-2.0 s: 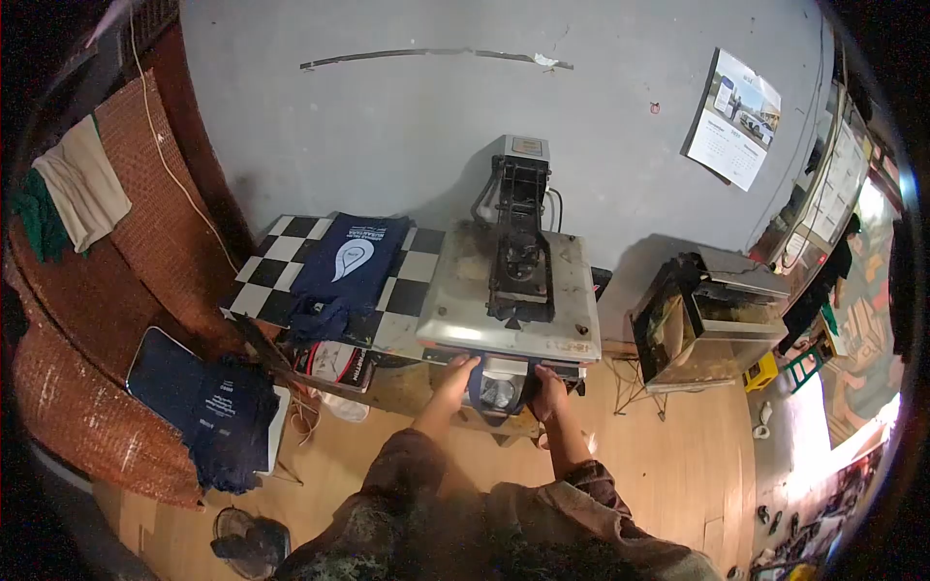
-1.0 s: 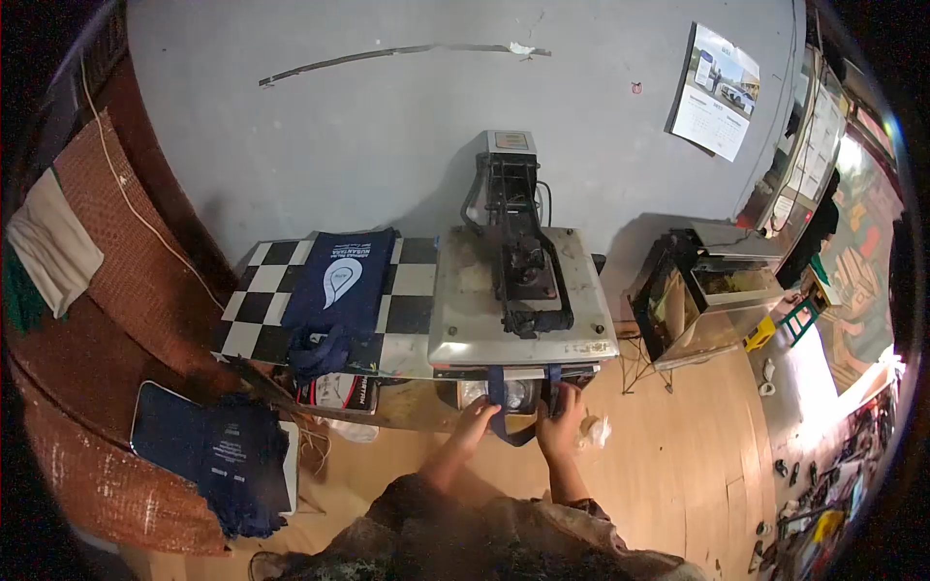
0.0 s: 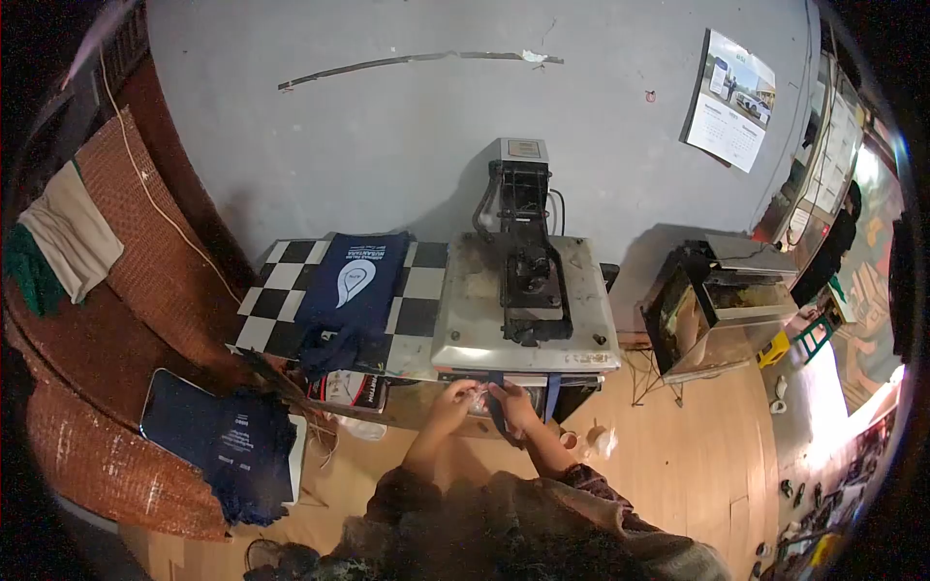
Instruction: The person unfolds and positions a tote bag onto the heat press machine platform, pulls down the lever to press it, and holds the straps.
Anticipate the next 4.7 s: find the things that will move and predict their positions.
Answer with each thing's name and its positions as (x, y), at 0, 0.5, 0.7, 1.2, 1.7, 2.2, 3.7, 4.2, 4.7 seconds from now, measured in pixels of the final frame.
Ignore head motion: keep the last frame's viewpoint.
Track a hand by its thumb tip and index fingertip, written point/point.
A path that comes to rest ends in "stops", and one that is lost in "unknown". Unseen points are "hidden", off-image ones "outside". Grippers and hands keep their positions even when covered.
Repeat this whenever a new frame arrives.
left hand: (473, 392)/(476, 385) (492, 395)/(498, 398) (498, 399)/(505, 404) (497, 409)/(507, 413) (485, 409)/(491, 407) (508, 427)/(506, 411) (526, 446)/(529, 430) (530, 435)/(526, 422) (517, 418)/(513, 409)
right hand: (490, 384)/(484, 392) (491, 406)/(486, 419) (492, 422)/(491, 427) (492, 443)/(493, 433) (500, 452)/(498, 437) (514, 428)/(510, 418) (556, 414)/(549, 403) (560, 397)/(554, 377) (558, 407)/(553, 395)

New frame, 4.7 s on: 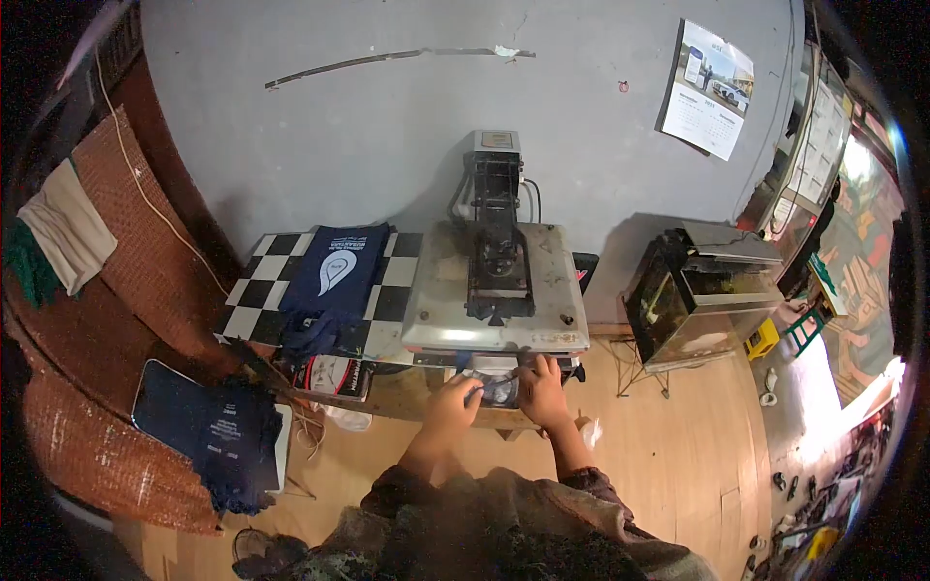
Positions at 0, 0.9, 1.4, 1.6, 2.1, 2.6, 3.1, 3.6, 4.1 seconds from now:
left hand: (481, 393)/(478, 385) (486, 387)/(483, 382) (494, 391)/(492, 387) (487, 387)/(484, 384) (494, 390)/(489, 386) (478, 384)/(474, 378) (471, 393)/(467, 386) (448, 366)/(445, 358) (463, 365)/(467, 370)
right hand: (524, 385)/(518, 373) (519, 389)/(518, 381) (511, 392)/(511, 383) (519, 387)/(519, 379) (506, 392)/(505, 384) (508, 395)/(509, 386) (492, 399)/(496, 392) (530, 372)/(530, 373) (520, 362)/(516, 366)

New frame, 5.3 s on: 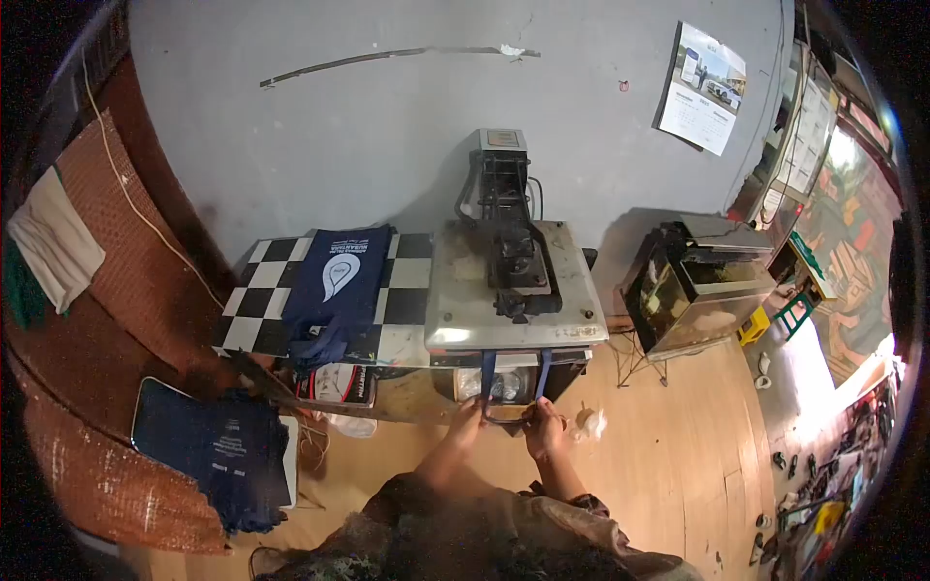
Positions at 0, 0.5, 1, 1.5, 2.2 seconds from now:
navy tote bag with straps: (514, 378) (543, 372) stops
left hand: (479, 399)/(489, 402) (487, 384)/(482, 372) (528, 330)/(531, 292) (524, 310)/(520, 305) (519, 316)/(513, 312)
right hand: (544, 399)/(536, 401) (555, 389)/(555, 383) (549, 332)/(550, 299) (534, 303)/(534, 295) (530, 313)/(536, 307)

